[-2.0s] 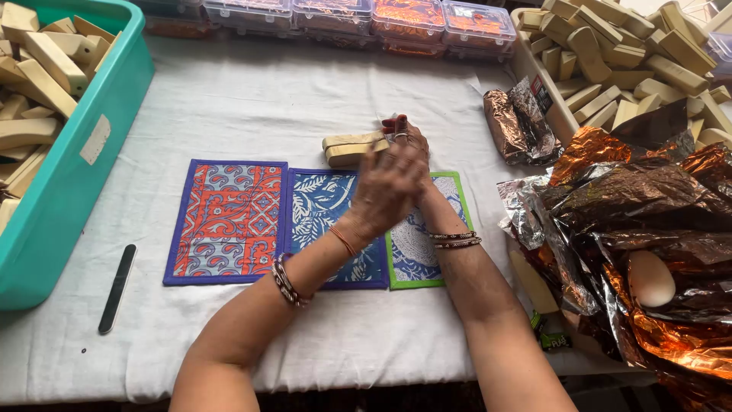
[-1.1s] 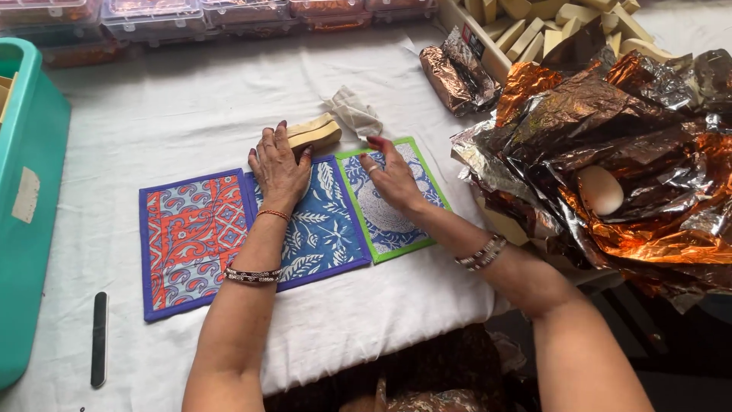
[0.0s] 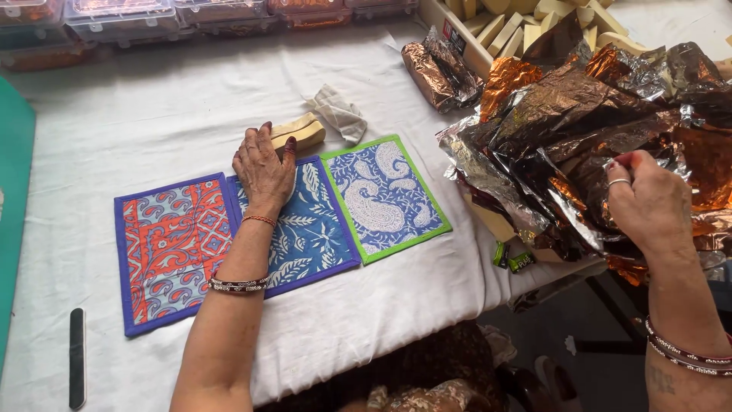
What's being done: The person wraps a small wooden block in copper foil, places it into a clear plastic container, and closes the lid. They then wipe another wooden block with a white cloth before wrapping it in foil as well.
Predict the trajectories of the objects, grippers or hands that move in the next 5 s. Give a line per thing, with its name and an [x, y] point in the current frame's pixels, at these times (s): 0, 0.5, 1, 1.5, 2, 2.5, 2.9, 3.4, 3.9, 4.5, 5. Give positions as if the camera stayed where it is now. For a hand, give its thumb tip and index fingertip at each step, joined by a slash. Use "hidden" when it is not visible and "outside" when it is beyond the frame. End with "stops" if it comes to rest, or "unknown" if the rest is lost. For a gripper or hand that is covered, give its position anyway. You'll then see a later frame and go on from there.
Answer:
pair of small wooden blocks: [294, 135] [295, 134] [298, 146] [298, 146] [298, 146] [286, 144] [323, 112] [289, 126] [318, 116] [291, 147] [300, 146]
copper foil sheet: [623, 160] [670, 126] [299, 93] [290, 99] [271, 102] [211, 79] [253, 97] [282, 112] [282, 123] [278, 112] [277, 107]
left hand: [292, 142]/[267, 125] [294, 141]/[268, 124] [282, 132]/[272, 123] [278, 128]/[273, 129] [247, 139]/[233, 125] [236, 127]/[232, 115] [281, 141]/[279, 130] [299, 160]/[306, 155] [303, 161]/[291, 150] [262, 128]/[255, 118] [311, 166]/[294, 133]
right hand: [616, 167]/[622, 168] outside/[711, 103] [306, 126]/[294, 121] [302, 147]/[301, 139] [321, 124]/[321, 108] [303, 155]/[303, 106] [327, 132]/[346, 108] [299, 138]/[313, 115] [326, 133]/[342, 108] [310, 156]/[301, 130] [311, 155]/[294, 128]

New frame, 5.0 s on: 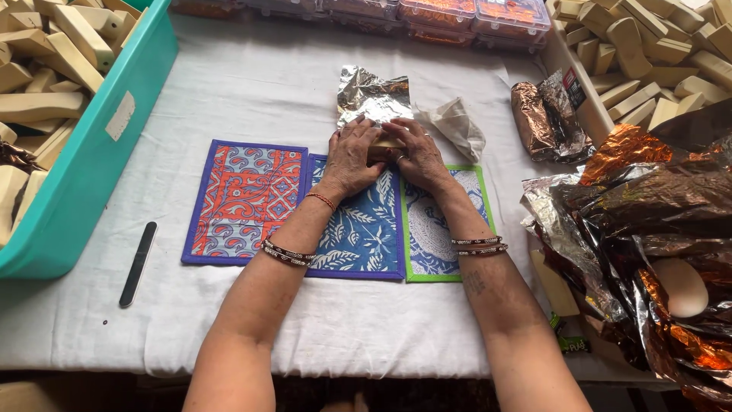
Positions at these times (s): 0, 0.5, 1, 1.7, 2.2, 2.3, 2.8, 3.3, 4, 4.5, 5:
copper foil sheet: [375, 101] [376, 102] [375, 105] [377, 108] [377, 120] [378, 120] [383, 117] [384, 121] [382, 124] stops
left hand: [386, 165]/[382, 129] [372, 152]/[377, 132] [364, 149]/[379, 133] [372, 143]/[375, 131] [363, 122]/[357, 123] [363, 119]/[355, 105] [378, 148]/[377, 126] [371, 149]/[378, 127] [370, 132]/[374, 121] [368, 122]/[367, 124] [365, 126]/[360, 126]
right hand: [389, 155]/[383, 125] [390, 161]/[385, 125] [399, 142]/[388, 128] [396, 148]/[388, 133] [399, 129]/[396, 128] [398, 127]/[396, 128] [405, 122]/[402, 125] [409, 132]/[409, 118] [401, 133]/[393, 123] [401, 122]/[400, 121] [409, 123]/[411, 126]

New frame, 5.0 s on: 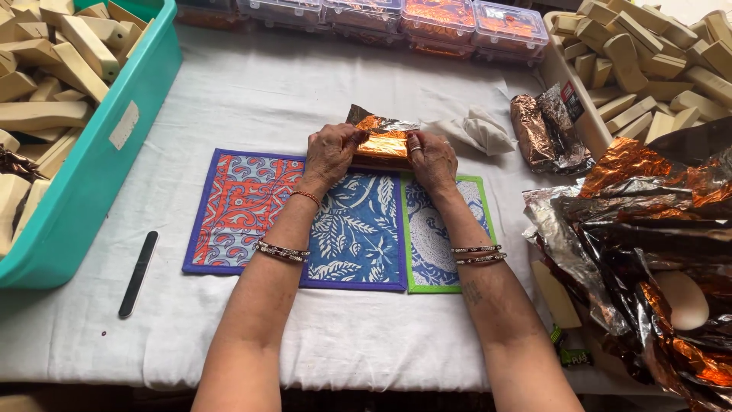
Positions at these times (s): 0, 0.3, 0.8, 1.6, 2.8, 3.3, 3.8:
left hand: [367, 137]/[362, 137] [365, 163]/[365, 136] [366, 139]/[358, 138] [360, 156]/[364, 133] [365, 159]/[365, 132] [369, 142]/[362, 123] [362, 154]/[374, 130]
right hand: [410, 134]/[411, 137] [393, 158]/[396, 140] [397, 143]/[396, 138] [396, 153]/[390, 138] [399, 155]/[396, 141] [402, 138]/[405, 144] [400, 150]/[403, 135]

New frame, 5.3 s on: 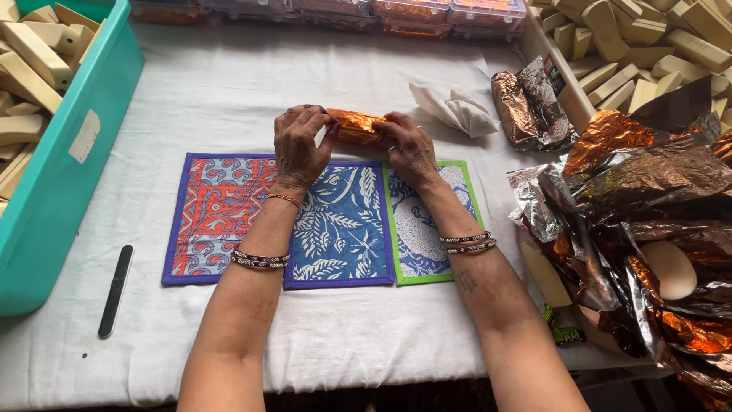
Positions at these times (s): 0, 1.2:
left hand: [337, 127]/[330, 121] [354, 152]/[363, 126]

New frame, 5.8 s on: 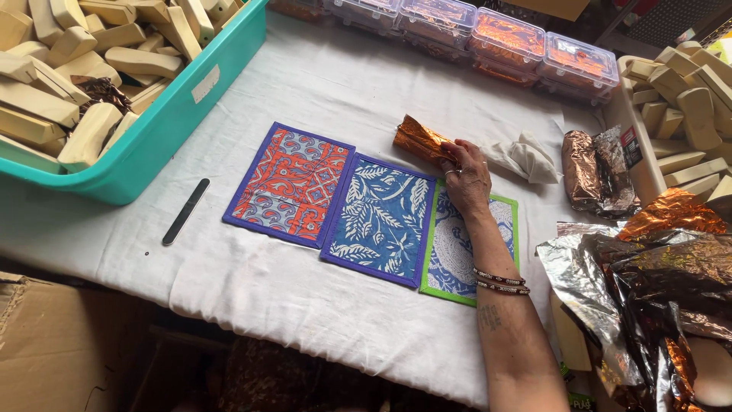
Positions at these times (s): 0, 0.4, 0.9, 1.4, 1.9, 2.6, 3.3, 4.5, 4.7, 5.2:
copper foil sheet: [424, 141] [440, 134] [445, 132] [449, 129] [493, 129] [402, 149] [410, 154] [411, 152] [411, 155] [407, 158]
clear plastic container with hinged lid: hidden [428, 196] [394, 153] [404, 152] [424, 172] [400, 154] [406, 155] [406, 153] [405, 154] [410, 149]
right hand: [444, 161]/[444, 145] [448, 166]/[456, 148] [458, 159]/[461, 142] [465, 160]/[468, 141] [503, 146]/[509, 139] [433, 173]/[422, 151] [433, 168]/[425, 151] [437, 148]/[439, 135] [432, 161]/[435, 141] [442, 148]/[439, 143]

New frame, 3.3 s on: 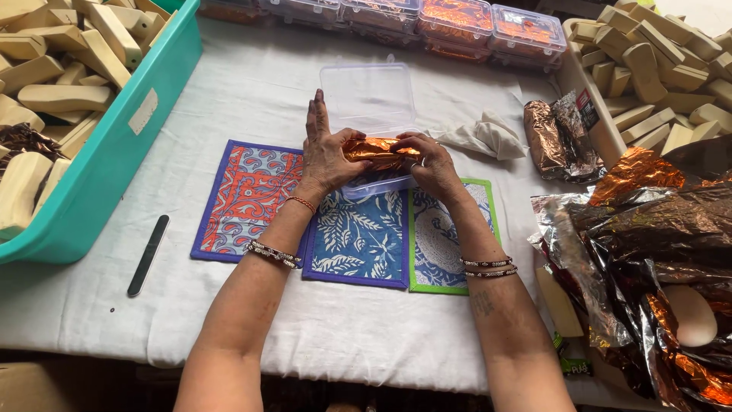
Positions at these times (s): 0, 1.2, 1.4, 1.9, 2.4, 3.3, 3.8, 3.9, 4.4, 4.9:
white cloth: [487, 136] [487, 136] [487, 136] [487, 136] [483, 132] [454, 116] stops
dark copper foil-wrapped bundle: [546, 138] [546, 138] [546, 138] [546, 138] [546, 138] [539, 129] [514, 131] [512, 130] [514, 127] [525, 133]
left hand: [373, 164]/[363, 138] [371, 157]/[361, 141] [371, 154]/[360, 142] [364, 146]/[359, 143] [344, 122]/[336, 114] stops
right hand: [403, 162]/[393, 147] [404, 143]/[404, 129] [402, 156]/[401, 135] [409, 142]/[405, 137] [471, 145]/[488, 136] [532, 156]/[546, 138] [537, 142]/[538, 136] [539, 140]/[538, 137] [523, 140]/[536, 142] [529, 141]/[544, 143]

